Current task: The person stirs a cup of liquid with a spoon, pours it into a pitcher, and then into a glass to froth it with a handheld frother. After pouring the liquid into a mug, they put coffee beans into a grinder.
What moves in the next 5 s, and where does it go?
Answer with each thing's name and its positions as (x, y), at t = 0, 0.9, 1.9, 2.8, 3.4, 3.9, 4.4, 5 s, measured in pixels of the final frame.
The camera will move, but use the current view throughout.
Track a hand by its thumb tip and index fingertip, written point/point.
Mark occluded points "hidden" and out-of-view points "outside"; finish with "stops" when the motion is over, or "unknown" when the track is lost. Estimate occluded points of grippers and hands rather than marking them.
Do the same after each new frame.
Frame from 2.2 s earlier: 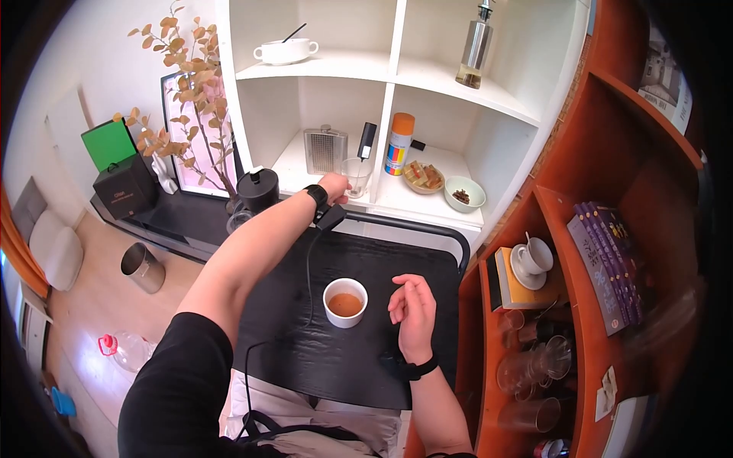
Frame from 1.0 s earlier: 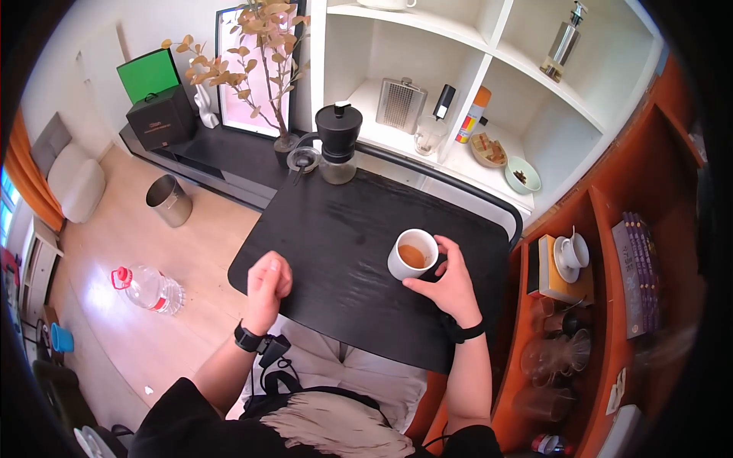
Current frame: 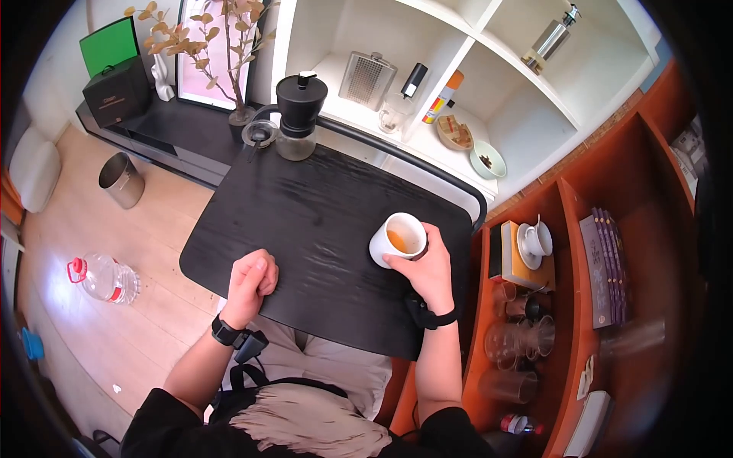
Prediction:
white ceramic cup: (397, 240) (396, 244) (364, 238) stops
clear glass cup: (394, 114) (394, 114) (394, 114) (394, 114) (396, 106) (396, 112) (395, 111) (452, 144)
black handheld milk frother: (413, 81) (413, 81) (413, 81) (413, 81) (409, 80) (405, 78) (413, 75) (472, 104)
left hand: (264, 258)/(267, 281) (262, 255)/(266, 279) (271, 269)/(273, 290) (277, 275)/(277, 294) stops
right hand: (386, 256)/(412, 227) (386, 259)/(411, 228) (418, 125)/(414, 134) (387, 100)/(384, 114) (385, 108)/(385, 118) (393, 121)/(390, 120) (402, 121)/(397, 125) (464, 156)/(459, 162)

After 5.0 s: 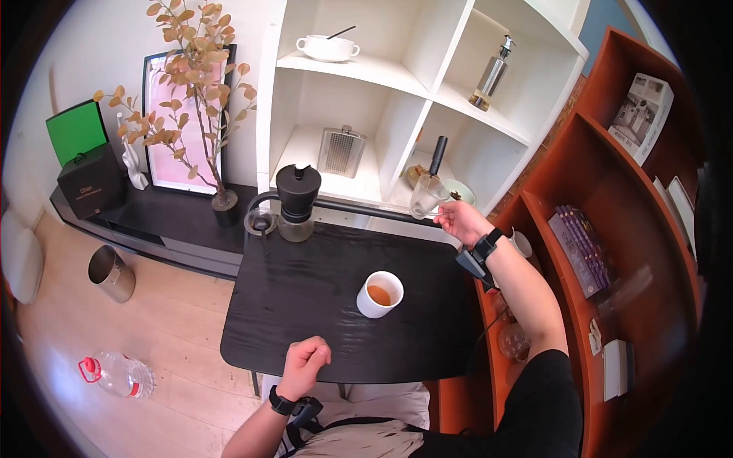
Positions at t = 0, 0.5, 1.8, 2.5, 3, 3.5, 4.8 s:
clear glass cup: (428, 196) (412, 185) stops
black coffee grinder body: (298, 191) (298, 191) (298, 191) (297, 187) (312, 200) (327, 262) (345, 286)
glass coffee grinder jar: (295, 228) (295, 228) (295, 228) (299, 230) (314, 238) (329, 295) (343, 321)
left hand: (325, 347)/(325, 361) (325, 347)/(325, 361) (319, 331)/(318, 340) (319, 202)/(277, 195) (325, 219)/(292, 205) (338, 288)/(311, 258) (349, 322)/(336, 287)
right hand: (440, 203)/(438, 209) (416, 190)/(416, 193) (468, 324)/(459, 328) (469, 344)/(460, 354) (456, 350)/(449, 359) (447, 351)/(442, 358) (393, 335)/(410, 306)

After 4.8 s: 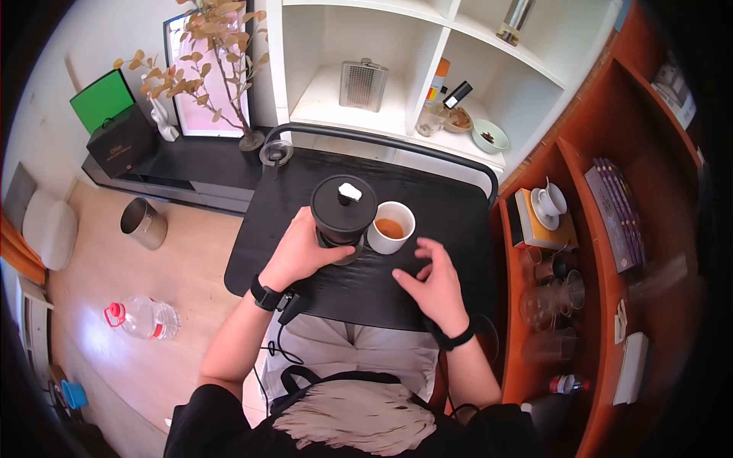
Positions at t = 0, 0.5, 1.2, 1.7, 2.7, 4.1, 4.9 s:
white ceramic cup: (391, 227) (400, 227) (480, 233) (456, 219) (474, 214) (475, 221) (471, 215)
black coffee grinder body: (344, 211) (343, 211) (344, 210) (354, 210) (354, 212) (236, 198) (351, 194)
glass coffee grinder jar: (347, 253) (349, 252) (356, 249) (365, 250) (366, 251) (264, 234) (349, 240)
left hand: (348, 252)/(339, 214) (350, 251)/(337, 221) (351, 250)/(339, 226) (359, 251)/(348, 227) (360, 251)/(348, 227) (262, 230)/(244, 213) (356, 232)/(340, 204)
right hand: (397, 273)/(420, 243) (390, 240)/(419, 210) (470, 239)/(495, 223) (448, 229)/(473, 205) (466, 222)/(488, 199) (470, 231)/(487, 207) (465, 222)/(486, 200)

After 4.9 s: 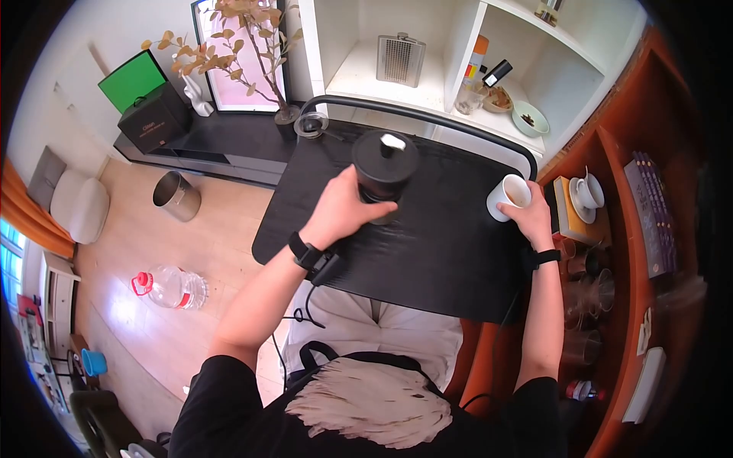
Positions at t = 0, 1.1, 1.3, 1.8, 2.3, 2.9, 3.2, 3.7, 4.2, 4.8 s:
black coffee grinder body: (385, 165) (432, 225) (429, 227) (431, 223) (432, 221) (431, 221) (433, 222) (444, 218) stops
left hand: (389, 206)/(374, 176) (430, 272)/(441, 236) (431, 269)/(437, 233) (437, 263)/(426, 220) (439, 267)/(427, 204) (439, 263)/(417, 206) (435, 262)/(411, 196) (433, 260)/(415, 188) (428, 265)/(419, 193) (432, 261)/(424, 201)
right hand: (502, 205)/(524, 183) (410, 264)/(435, 234) (410, 265)/(434, 233) (410, 261)/(437, 237) (403, 265)/(433, 237) (410, 259)/(436, 238) (411, 257)/(436, 237) (409, 258)/(433, 227) (411, 260)/(436, 234) (409, 258)/(432, 234)

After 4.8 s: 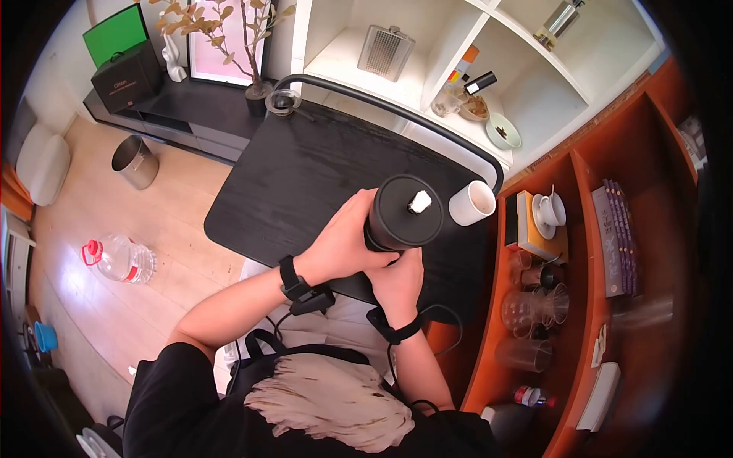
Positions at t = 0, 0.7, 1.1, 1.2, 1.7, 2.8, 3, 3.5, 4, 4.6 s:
left hand: (392, 255)/(391, 192) (393, 254)/(384, 192) (398, 250)/(383, 194) (398, 250)/(380, 194) (401, 245)/(380, 182) (387, 253)/(387, 196) stops

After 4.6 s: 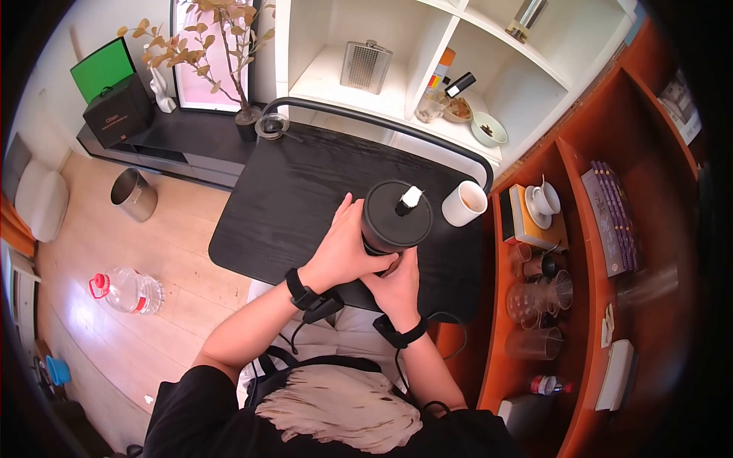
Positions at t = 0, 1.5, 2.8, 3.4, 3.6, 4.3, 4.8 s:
white ceramic cup: (464, 203) (464, 203) (464, 203) (453, 223) (447, 237) (439, 233) (435, 222)
black coffee grinder body: (395, 218) (385, 194) (290, 188) (287, 196) (289, 196) (295, 201) (292, 210)
glass coffee grinder jar: (387, 266) (386, 257) (373, 237) stops
left hand: (392, 256)/(380, 205) (389, 244)/(377, 193) (323, 224)/(320, 192) (318, 232)/(317, 201) (319, 234)/(316, 199) (326, 240)/(319, 201) (323, 251)/(318, 209)
right hand: (362, 262)/(395, 230) (359, 259)/(411, 221) (456, 218)/(473, 196) (443, 240)/(468, 211) (447, 261)/(464, 212) (434, 258)/(443, 212) (429, 245)/(447, 203)

